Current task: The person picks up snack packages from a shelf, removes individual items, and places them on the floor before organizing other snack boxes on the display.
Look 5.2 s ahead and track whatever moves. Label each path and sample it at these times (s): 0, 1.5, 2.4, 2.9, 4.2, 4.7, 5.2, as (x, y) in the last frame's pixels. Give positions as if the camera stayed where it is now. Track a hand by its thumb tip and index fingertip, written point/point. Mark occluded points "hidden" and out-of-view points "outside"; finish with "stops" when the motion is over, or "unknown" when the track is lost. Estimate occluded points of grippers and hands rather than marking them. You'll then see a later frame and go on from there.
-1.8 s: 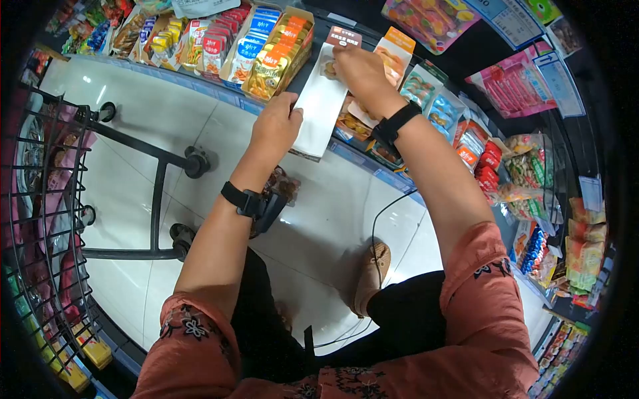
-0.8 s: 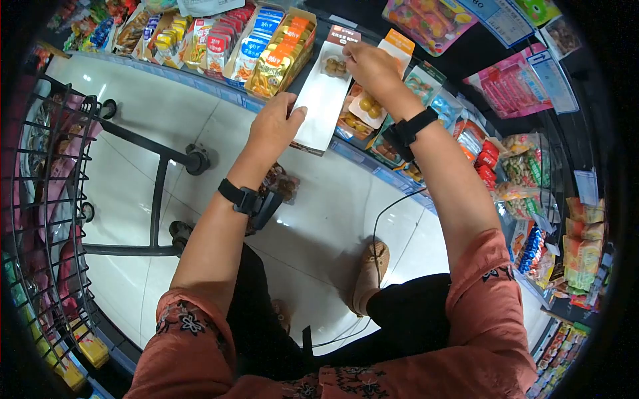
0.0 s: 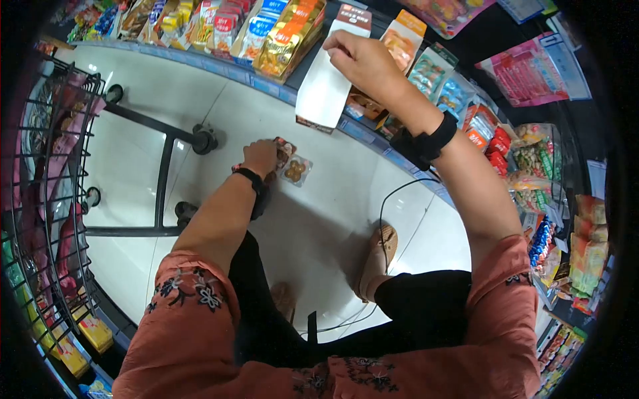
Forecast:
clear packet of brown quail eggs: hidden (302, 52) (308, 50) (355, 11) (341, 47) stops
left hand: (274, 156)/(268, 150) (285, 53)/(284, 55) (287, 50)/(291, 53) (301, 79)/(290, 72) (307, 88)/(293, 82) stops
right hand: (331, 51)/(328, 48) (337, 28)/(327, 39) (332, 38)/(325, 37) (372, 2)/(368, 4) (347, 36)/(349, 33) (349, 36)/(351, 31) (352, 39)/(353, 35)

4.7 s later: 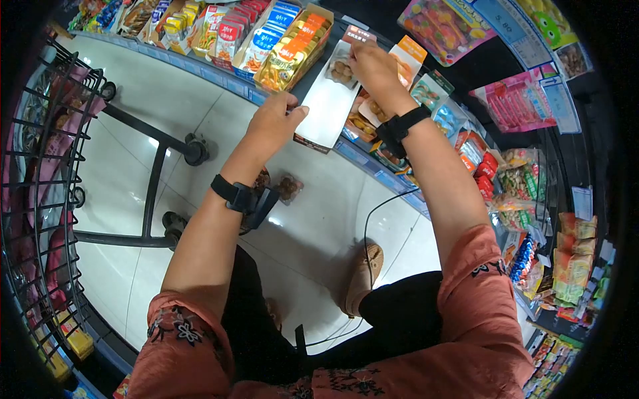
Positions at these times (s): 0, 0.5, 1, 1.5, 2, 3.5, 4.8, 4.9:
clear packet of brown quail eggs: (289, 188) (289, 188) (289, 188) (289, 188) (294, 189) (297, 203) (359, 45) (357, 54)
left hand: (306, 109)/(292, 101) (309, 109)/(293, 104) (293, 97)/(284, 107) (289, 164)/(285, 161) (295, 186)/(286, 178) (294, 204)/(293, 190) (297, 78)/(294, 83) (300, 83)/(294, 88)
right hand: (353, 58)/(355, 53) (355, 62)/(356, 58) (350, 64)/(355, 57) (356, 66)/(360, 65) (358, 61)/(360, 60) (309, 165)/(308, 166) (376, 39)/(374, 41) (372, 46)/(375, 49)

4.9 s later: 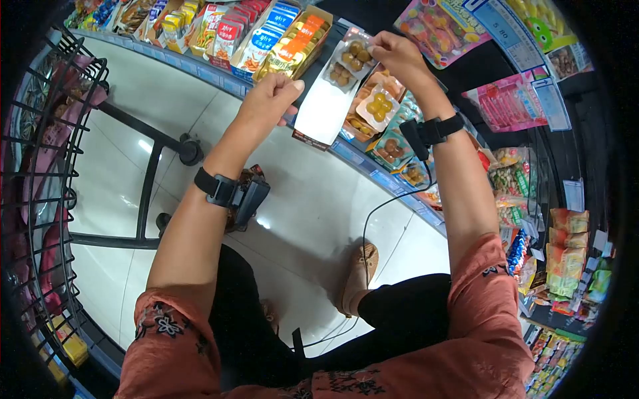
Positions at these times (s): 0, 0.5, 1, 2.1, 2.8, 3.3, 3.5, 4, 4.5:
clear packet of brown quail eggs: (355, 56) (340, 75) (339, 77) (342, 73) (342, 73) (342, 73) (342, 73) hidden hidden
clear packet of brown quail eggs: hidden hidden hidden hidden (241, 102) (284, 89) (295, 93) (342, 71) (336, 84)
left hand: (302, 82)/(295, 88) (306, 98)/(296, 101) (299, 102)/(290, 106) (247, 172)/(235, 165) (222, 99)/(229, 95) (258, 79)/(257, 80) (273, 81)/(284, 88) (303, 86)/(300, 93) (308, 98)/(300, 100)
right hand: (370, 48)/(373, 52) (351, 67)/(353, 65) (354, 68)/(354, 64) (271, 185)/(269, 175) (269, 98)/(249, 129) (303, 84)/(294, 87) (315, 82)/(308, 85) (354, 55)/(355, 60) (344, 72)/(342, 72)

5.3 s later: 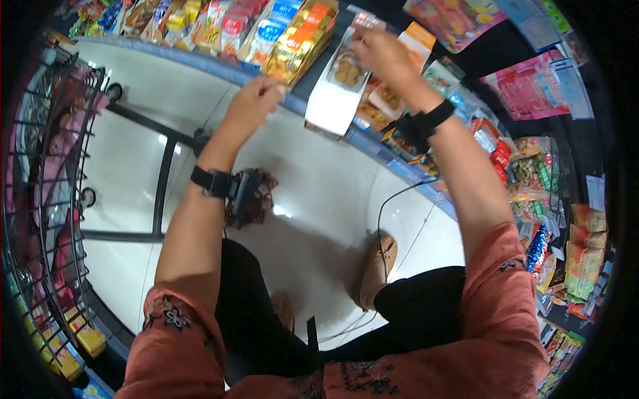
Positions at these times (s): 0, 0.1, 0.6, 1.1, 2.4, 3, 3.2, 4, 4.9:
clear packet of brown quail eggs: hidden hidden hidden (266, 176) (270, 140) (274, 130) (295, 109) (344, 72) (343, 77)
left hand: (283, 88)/(280, 91) (265, 94)/(262, 97) (256, 169)/(247, 163) (259, 183)/(257, 176) (251, 129)/(252, 136) (255, 119)/(254, 125) (273, 97)/(275, 105) (277, 93)/(276, 98) (272, 107)/(269, 114)
right hand: (357, 40)/(356, 37) (343, 33)/(341, 30) (275, 179)/(274, 173) (285, 180)/(289, 177) (284, 127)/(271, 120) (291, 116)/(291, 120) (313, 89)/(311, 94) (353, 60)/(356, 60) (354, 71)/(353, 64)

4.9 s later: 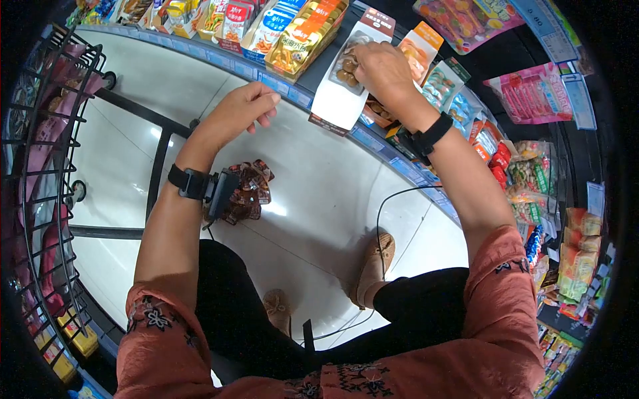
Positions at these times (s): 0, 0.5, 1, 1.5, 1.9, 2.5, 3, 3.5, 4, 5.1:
clear packet of brown quail eggs: hidden hidden (264, 172) (242, 153) (255, 105) (334, 42) (351, 76) (346, 82) (346, 82) (345, 89)
left hand: (278, 97)/(273, 105) (260, 116)/(255, 120) (267, 187)/(259, 169) (241, 148)/(240, 148) (240, 97)/(255, 94) (271, 65)/(278, 67) (273, 81)/(276, 87) (272, 88)/(275, 94) (267, 96)/(267, 101) (248, 175)/(242, 163)
right hand: (363, 65)/(362, 58) (356, 60)/(359, 54) (276, 134)/(274, 130) (291, 131)/(289, 130) (290, 100)/(287, 100) (353, 31)/(348, 33) (361, 61)/(363, 60) (356, 68)/(361, 67) (353, 59)/(353, 56) (298, 146)/(297, 145)

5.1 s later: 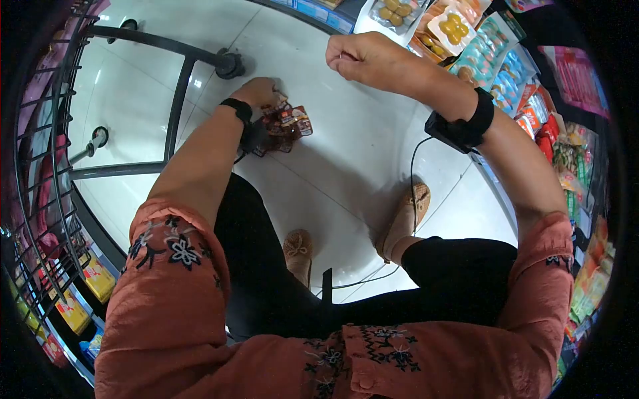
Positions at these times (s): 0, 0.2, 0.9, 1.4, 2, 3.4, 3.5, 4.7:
clear packet of brown quail eggs: (276, 102) (276, 83) (328, 8) (325, 13) outside (391, 14) (391, 13) hidden
brown-backed packet of quail eggs: (298, 122) (298, 122) (298, 122) (298, 122) (298, 122) (298, 122) (298, 122) (305, 104)
left hand: (279, 104)/(273, 92) (280, 74)/(272, 77) outside outside outside (297, 4)/(297, 19) (296, 6)/(296, 20) (302, 104)/(295, 104)
right hand: (338, 65)/(336, 64) (334, 65)/(333, 65) outside outside outside (407, 5)/outside (406, 3)/outside (344, 37)/(343, 37)

